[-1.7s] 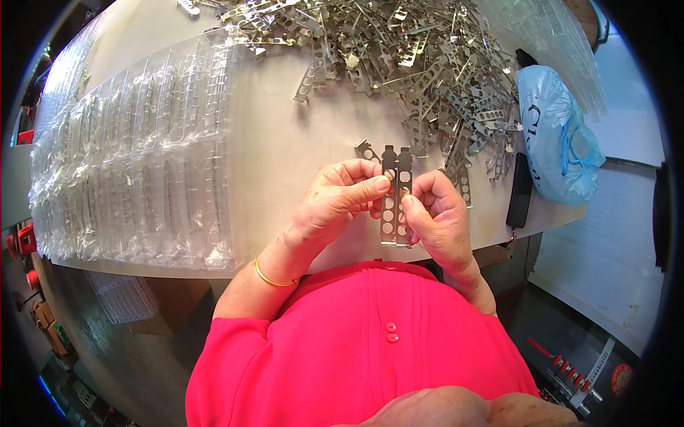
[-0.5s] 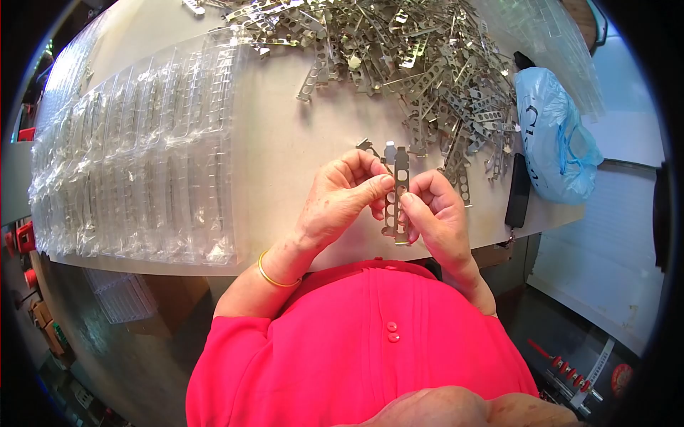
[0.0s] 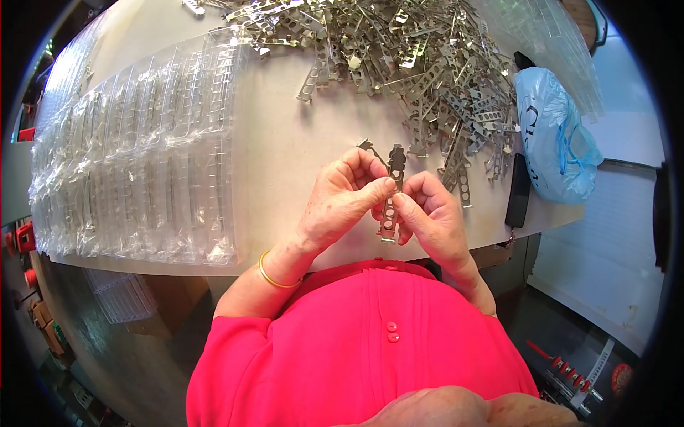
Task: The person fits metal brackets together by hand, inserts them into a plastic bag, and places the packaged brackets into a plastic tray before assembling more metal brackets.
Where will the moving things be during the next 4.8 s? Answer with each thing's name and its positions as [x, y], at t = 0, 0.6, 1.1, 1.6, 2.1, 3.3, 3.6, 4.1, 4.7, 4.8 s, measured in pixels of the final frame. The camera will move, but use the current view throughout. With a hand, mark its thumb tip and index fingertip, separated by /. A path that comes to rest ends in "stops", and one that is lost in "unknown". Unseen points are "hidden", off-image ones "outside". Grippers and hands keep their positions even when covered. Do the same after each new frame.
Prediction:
perforated metal bracket: [391, 195] [396, 197] [397, 200] [386, 180] [391, 190] [407, 198] [402, 195] [393, 182] [415, 154] [412, 151]
perforated metal bracket: [394, 194] [399, 198] [400, 200] [389, 181] [393, 190] [407, 198] [402, 195] [393, 182] [415, 154] [412, 151]
left hand: [395, 182]/[386, 177] [390, 180]/[392, 174] [392, 186]/[409, 187] [371, 159]/[394, 162] [379, 171]/[400, 170] [410, 202]/[411, 214] [407, 198]/[406, 212] [400, 185]/[402, 200] [422, 160]/[420, 176] [420, 157]/[418, 175]
right hand: [402, 196]/[403, 198] [406, 199]/[404, 200] [411, 204]/[403, 204] [403, 239]/[414, 203] [400, 246]/[406, 240] [485, 176]/[488, 167] [596, 160]/[594, 159] [556, 138]/[562, 121] [573, 144]/[581, 134] [570, 151]/[577, 141]

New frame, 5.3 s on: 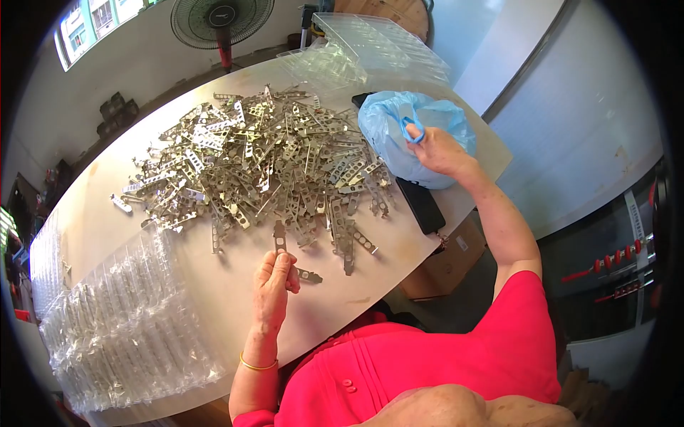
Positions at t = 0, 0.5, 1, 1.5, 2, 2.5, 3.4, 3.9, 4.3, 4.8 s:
perforated metal bracket: [281, 253] [279, 254] [275, 264] [263, 263] [244, 262] [246, 261] [254, 265] [252, 267] [274, 272] [283, 274]
perforated metal bracket: [281, 253] [279, 254] [275, 264] [263, 263] [244, 262] [246, 261] [254, 265] [252, 267] [274, 272] [283, 274]
small clear plastic bag: [411, 137] [409, 136] [311, 241] [292, 258] [304, 242] [300, 239] [307, 231] [315, 217] [322, 208] [311, 230]
left hand: [287, 254]/[296, 264] [280, 253]/[293, 264] [276, 266]/[292, 270] [266, 266]/[281, 261] [246, 264]/[261, 261] [250, 262]/[262, 260] [254, 267]/[268, 257] [250, 266]/[267, 261] [273, 273]/[288, 268] [284, 278]/[280, 253]
right hand: [413, 147]/[417, 143] [428, 134]/[430, 135] [324, 228]/[323, 224] [299, 255]/[290, 243] [330, 208]/[329, 212] [333, 197]/[333, 199] [317, 226]/[317, 227] [320, 215]/[317, 219] [326, 205]/[323, 211] [301, 247]/[302, 247]

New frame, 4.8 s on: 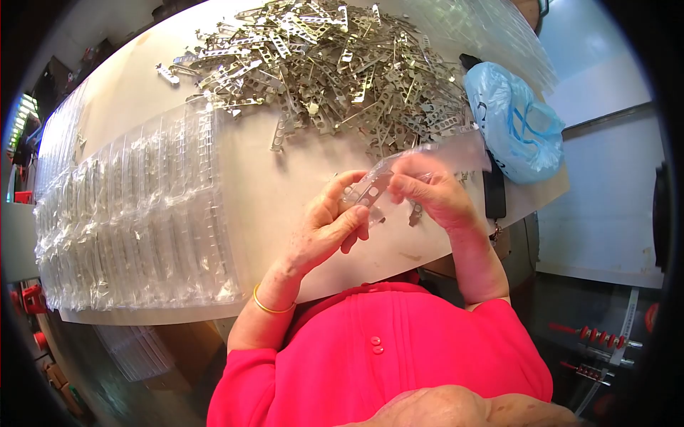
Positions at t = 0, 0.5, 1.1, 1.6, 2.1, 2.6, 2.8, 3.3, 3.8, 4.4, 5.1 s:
perforated metal bracket: [362, 202] [369, 208] [368, 213] [374, 211] [377, 209] [382, 207] [376, 206] [372, 204] [379, 199] [394, 176] [397, 175]
perforated metal bracket: [362, 202] [369, 208] [368, 213] [374, 211] [377, 209] [382, 207] [376, 206] [372, 204] [379, 199] [394, 176] [397, 175]
small clear plastic bag: [417, 165] [408, 191] [401, 192] [398, 185] [395, 192] [397, 196] [392, 197] [386, 198] [386, 199] [394, 181] [387, 187]
left hand: [367, 207]/[364, 177] [376, 213]/[375, 189] [375, 219]/[373, 216] [377, 218]/[376, 217] [380, 223]/[373, 222] [382, 220]/[384, 210] [374, 214]/[375, 215] [368, 213]/[368, 218] [368, 206]/[369, 210] [352, 192]/[344, 186] [338, 185]/[343, 175]
right hand: [399, 179]/[396, 180] [373, 218]/[368, 202] [386, 224]/[366, 186] [379, 234]/[356, 190] [380, 228]/[366, 183] [374, 232]/[360, 183] [373, 241]/[353, 191] [387, 207]/[382, 193] [392, 193]/[388, 193] [416, 167]/[414, 165] [425, 167]/[419, 167]

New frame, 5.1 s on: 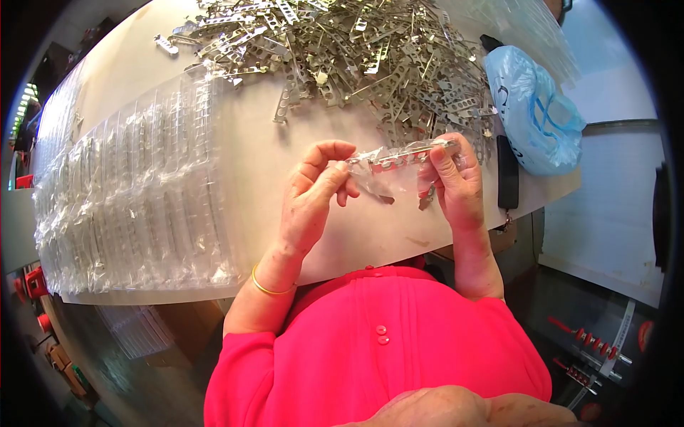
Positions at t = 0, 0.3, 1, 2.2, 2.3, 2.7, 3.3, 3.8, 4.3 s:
perforated metal bracket: [411, 156] [406, 165] [409, 159] [413, 162] [408, 171] [403, 172] [412, 189] [417, 189] [385, 223]
perforated metal bracket: [411, 156] [406, 165] [409, 159] [413, 162] [408, 171] [403, 172] [412, 189] [417, 189] [385, 223]
small clear plastic bag: [400, 168] [397, 173] [401, 171] [399, 173] [397, 181] [403, 178] [410, 193] [413, 199] [385, 226]
left hand: [346, 163]/[351, 152] [363, 172]/[365, 163] [361, 170]/[356, 170] [328, 162]/[335, 143] [361, 170]/[360, 149] [377, 188]/[379, 185] [391, 199]/[390, 194] [378, 205]/[372, 201] [350, 222]/[339, 230]
right hand: [443, 149]/[436, 149] [432, 156]/[426, 157] [437, 152]/[430, 155] [439, 159]/[437, 157] [428, 167]/[428, 162] [416, 182]/[411, 156] [420, 191]/[419, 181] [439, 183]/[442, 179] [405, 219]/[405, 207]

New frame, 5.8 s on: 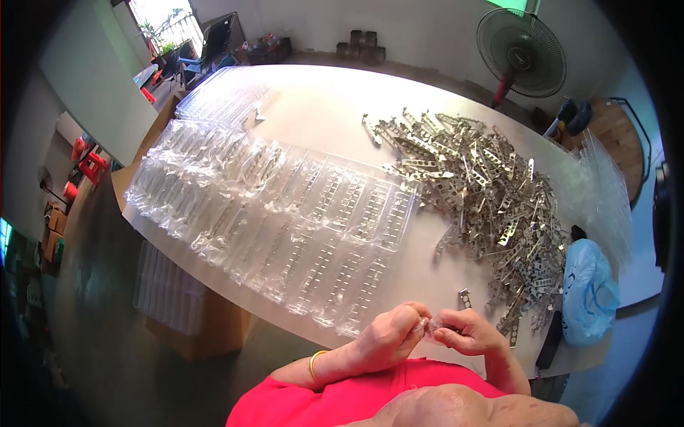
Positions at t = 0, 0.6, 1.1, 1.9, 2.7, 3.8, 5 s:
perforated metal bracket: [434, 327] [460, 328] [463, 326] [451, 335] [444, 337] [242, 219] [243, 234]
perforated metal bracket: [434, 327] [460, 328] [463, 326] [451, 335] [444, 337] [242, 219] [243, 234]
small clear plastic bag: [431, 328] [456, 328] [458, 326] [448, 335] [442, 338] [242, 219] [243, 234]
left hand: [427, 326]/[417, 325] [456, 338]/[450, 332] [456, 336]/[451, 327] [444, 333]/[440, 330] [426, 341]/[429, 339] [236, 238]/[233, 234] [243, 244]/[242, 244]
right hand: [437, 334]/[442, 337] [463, 335]/[463, 338] [460, 338]/[462, 338] [448, 346]/[457, 342] [446, 342]/[456, 334] [479, 316]/[484, 311] [470, 317]/[475, 312]

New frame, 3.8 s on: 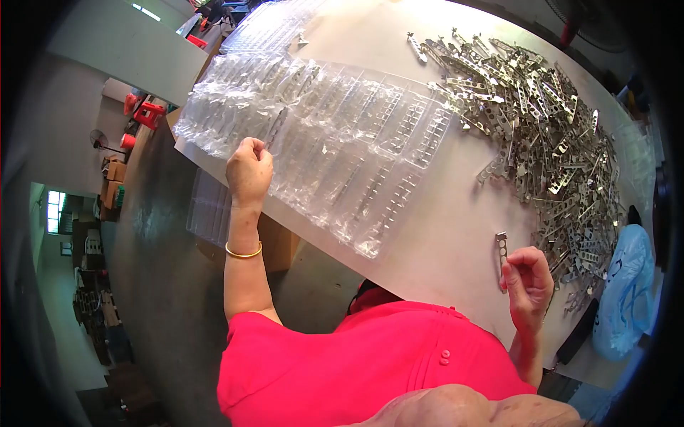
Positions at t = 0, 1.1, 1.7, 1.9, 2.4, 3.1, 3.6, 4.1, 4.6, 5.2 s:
perforated metal bracket: [271, 132] [276, 148] [279, 142] [282, 148] stops
perforated metal bracket: [271, 132] [276, 148] [279, 142] [282, 148] stops
small clear plastic bag: [271, 132] [276, 148] [279, 142] [282, 148] stops
perforated metal bracket: [502, 256] [502, 256] [502, 256] [502, 256] [502, 256] [502, 256] [502, 256] [502, 256] [500, 264] [524, 214]
left hand: [264, 150]/[262, 146] [275, 157]/[275, 157] [282, 149]/[278, 151] [312, 152]/[305, 156] [504, 312]/[484, 315] [524, 309]/[510, 309] [507, 296]/[493, 303] [498, 266]/[500, 264] [504, 263]/[512, 260] [531, 207]/[528, 212]
right hand: [507, 268]/[513, 262] [498, 265]/[504, 260] [503, 268]/[508, 264] [507, 271]/[513, 266] [555, 333]/[579, 332] [587, 401]/[600, 390] outside outside [600, 371]/[617, 374] [598, 216]/[597, 201]

